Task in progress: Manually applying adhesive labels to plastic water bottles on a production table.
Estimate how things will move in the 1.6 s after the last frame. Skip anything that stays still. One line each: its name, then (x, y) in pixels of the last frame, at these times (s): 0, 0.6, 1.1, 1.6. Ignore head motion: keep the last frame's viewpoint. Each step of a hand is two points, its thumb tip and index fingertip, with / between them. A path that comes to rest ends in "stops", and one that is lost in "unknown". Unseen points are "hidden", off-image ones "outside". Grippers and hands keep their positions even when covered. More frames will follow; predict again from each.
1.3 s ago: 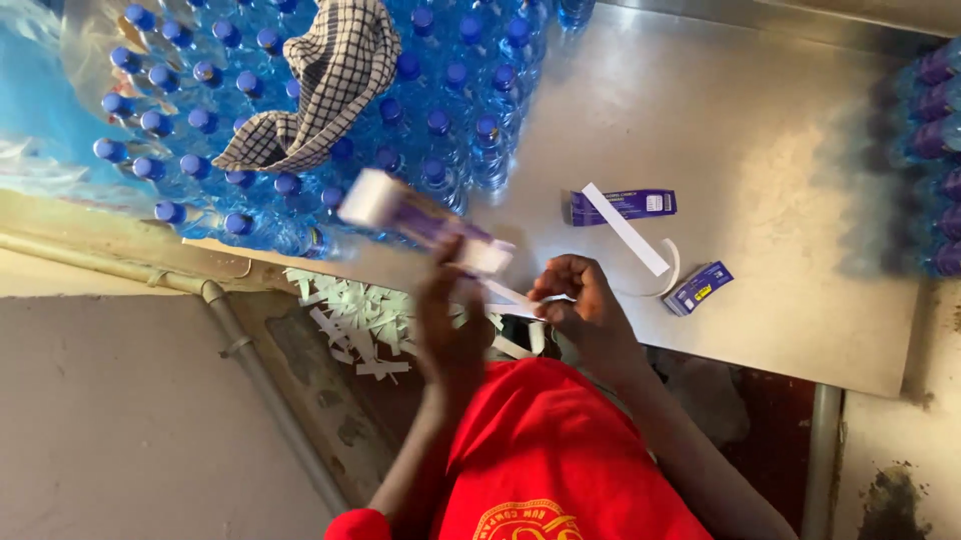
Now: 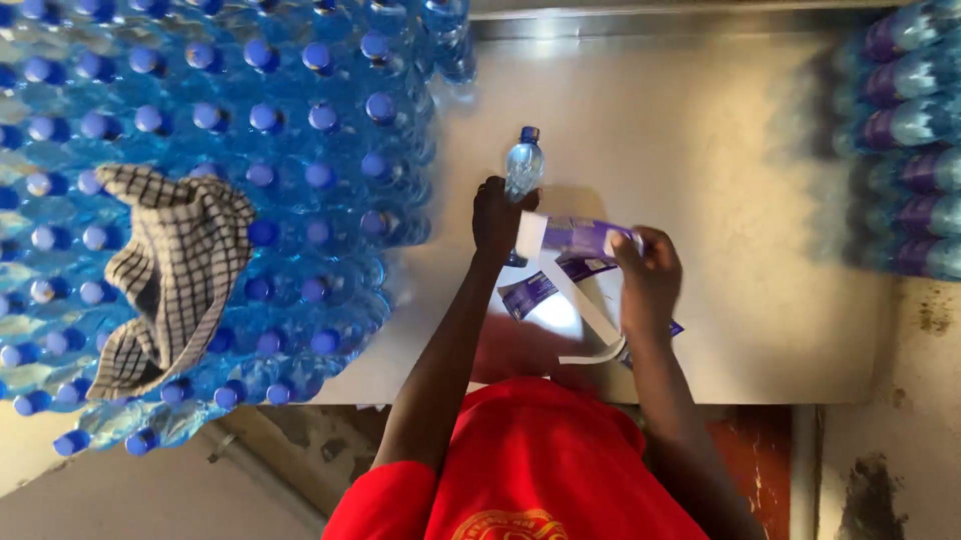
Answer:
purple adhesive label: (578, 237) (519, 245) (526, 234) (526, 243)
left hand: (537, 198)/(506, 186) (483, 231)/(483, 228) (498, 211)/(498, 228) (501, 212)/(501, 221)
right hand: (615, 237)/(628, 235) (545, 242)/(554, 244) (566, 229)/(569, 236) (578, 243)/(581, 250)

